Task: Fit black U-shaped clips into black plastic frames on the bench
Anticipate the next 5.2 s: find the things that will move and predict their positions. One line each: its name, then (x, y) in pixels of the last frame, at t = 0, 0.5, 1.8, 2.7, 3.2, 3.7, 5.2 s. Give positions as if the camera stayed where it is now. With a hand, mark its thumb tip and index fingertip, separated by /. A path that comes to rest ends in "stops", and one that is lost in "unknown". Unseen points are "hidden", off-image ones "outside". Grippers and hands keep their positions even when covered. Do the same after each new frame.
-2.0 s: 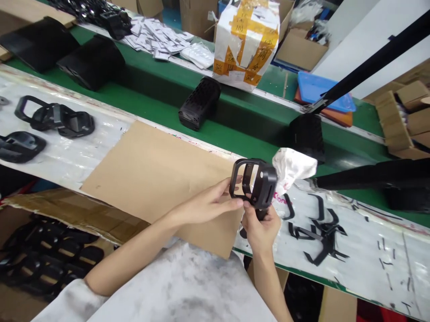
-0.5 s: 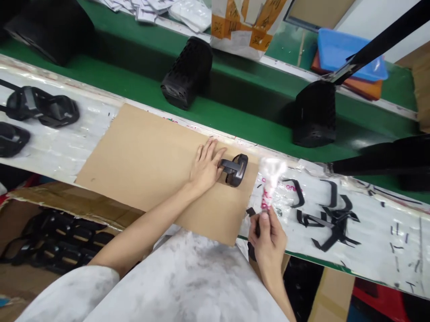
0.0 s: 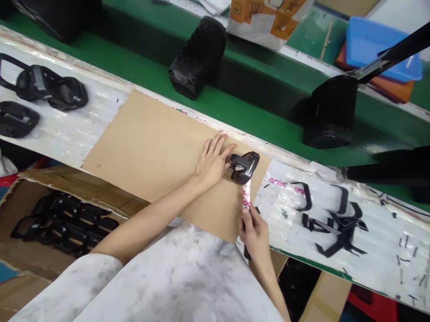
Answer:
hammer with white-wrapped head: (246, 200) hidden (288, 204) (281, 198) (267, 189) (264, 171) (302, 190)
black plastic frame with handle: (243, 167) (243, 167) (241, 164) (244, 160) (227, 155) (235, 192) (242, 155)
left hand: (228, 161)/(235, 145) (228, 159)/(235, 146) (225, 159)/(234, 144) (225, 157)/(233, 145) (223, 141)/(229, 146) (245, 158)/(244, 172) (223, 154)/(229, 142)

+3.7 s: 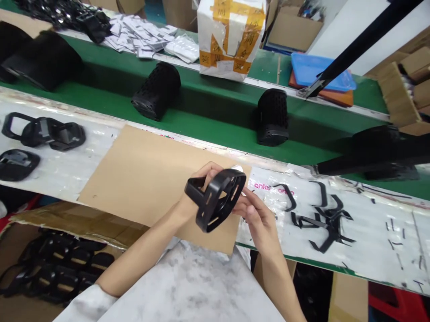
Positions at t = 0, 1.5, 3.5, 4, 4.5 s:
hammer with white-wrapped head: (241, 177) (275, 188) (250, 197) (247, 195) (249, 205)
black plastic frame with handle: (218, 199) (226, 167) (203, 179) (210, 180) (217, 182)
left hand: (219, 168)/(223, 180) (210, 168)/(213, 157) (212, 175)/(211, 179) unknown
right hand: (245, 203)/(238, 185) (262, 197)/(257, 198) (248, 205)/(244, 202) (245, 206)/(248, 196) (240, 207)/(244, 199)

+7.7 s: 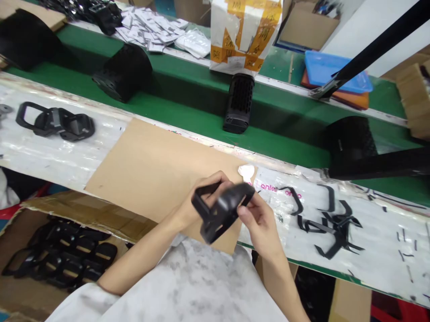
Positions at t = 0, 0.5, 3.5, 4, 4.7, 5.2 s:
black plastic frame with handle: (224, 210) (236, 217) (37, 154) stops
black plastic frame with handle: hidden hidden hidden hidden (107, 185) (139, 151)
black plastic frame with handle: hidden hidden (134, 247) (140, 226) (156, 171) (192, 163)
black plastic frame with handle: hidden hidden (127, 278) (132, 256) (142, 210) (165, 188)
black U-shaped clip: (296, 198) (296, 198) hidden hidden (274, 177) (287, 179)
left hand: (232, 187)/(227, 191) (214, 192)/(218, 213) (125, 267)/(123, 266) unknown
right hand: (239, 204)/(233, 191) (247, 201)/(243, 190) unknown

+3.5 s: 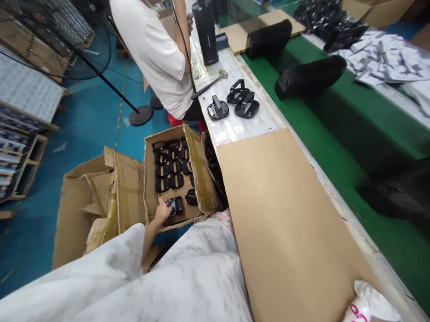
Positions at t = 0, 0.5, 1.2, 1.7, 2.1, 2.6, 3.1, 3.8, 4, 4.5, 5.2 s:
hammer with white-wrapped head: (356, 311) (356, 311) (356, 311) (356, 311) (356, 311) (356, 311) (356, 311) (356, 311) (353, 314) (346, 320) outside
black plastic frame with handle: hidden hidden (249, 166) (297, 168) (356, 257) (338, 291) outside outside outside (351, 270) (356, 291)
black plastic frame with handle: (192, 197) (215, 196) (287, 192) (318, 214) stops
black plastic frame with handle: (175, 207) (192, 204) (240, 198) (262, 200) stops
black U-shaped clip: hidden hidden outside outside outside (351, 292) outside outside outside (362, 264) (354, 275)

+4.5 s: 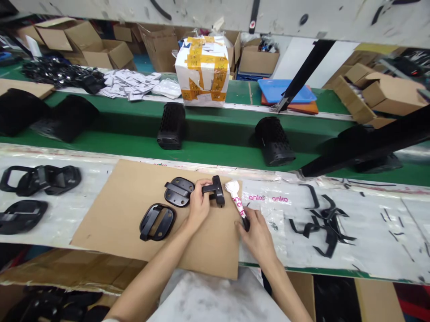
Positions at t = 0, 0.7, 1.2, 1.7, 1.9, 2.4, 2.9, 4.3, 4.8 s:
hammer with white-wrapped head: (241, 208) (249, 225) (236, 226) (247, 214) (245, 210) (243, 203) (233, 230) (258, 224) (249, 211)
black plastic frame with handle: (216, 191) (230, 193) (229, 192) (228, 190) (229, 200) (226, 204) (228, 195) (225, 194) (224, 210)
black U-shaped clip: (207, 189) (220, 190) (219, 189) (215, 189) (215, 201) (220, 197) (220, 189) (216, 189) (213, 211)
left hand: (208, 190)/(210, 183) (214, 195)/(220, 181) (212, 195)/(219, 178) (226, 192)/(227, 182) (220, 205)/(219, 190) (214, 197)/(221, 191) (212, 194)/(219, 178) (212, 190)/(219, 181) (220, 202)/(221, 205)
right hand: (241, 219)/(242, 207) (247, 225)/(243, 228) (239, 224)/(235, 228) (229, 218)/(236, 210) (229, 216)/(235, 224) (236, 201)/(238, 209) (233, 229)/(230, 243) (247, 219)/(252, 231) (231, 221)/(230, 214)

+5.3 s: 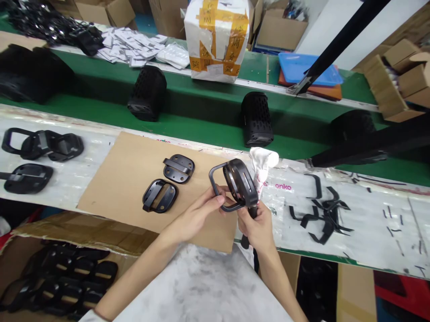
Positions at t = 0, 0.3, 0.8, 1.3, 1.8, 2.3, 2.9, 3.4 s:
hammer with white-wrapped head: (256, 192) (254, 188) (253, 207) (259, 196) (260, 199) (261, 207) (246, 205) (240, 202)
black plastic frame with handle: (236, 185) (236, 184) (231, 173) (231, 172) (228, 164) (224, 165) (234, 171) (237, 168)
black U-shaped clip: (214, 184) (215, 183) (222, 171) (223, 170) (215, 167) (208, 168) (224, 169) (229, 161)
left hand: (226, 195)/(231, 197) (223, 191)/(223, 188) (218, 173)/(221, 169) (220, 173)/(221, 167) (225, 175)/(221, 174) (220, 176)/(217, 175) (217, 172)/(223, 168) (220, 168)/(227, 161)
right hand: (236, 203)/(238, 205) (235, 200)/(238, 201) (255, 202)/(248, 204) (257, 195)/(249, 196) (256, 200)/(251, 201) (258, 208)/(251, 209) (244, 202)/(238, 205) (240, 199)/(240, 212)

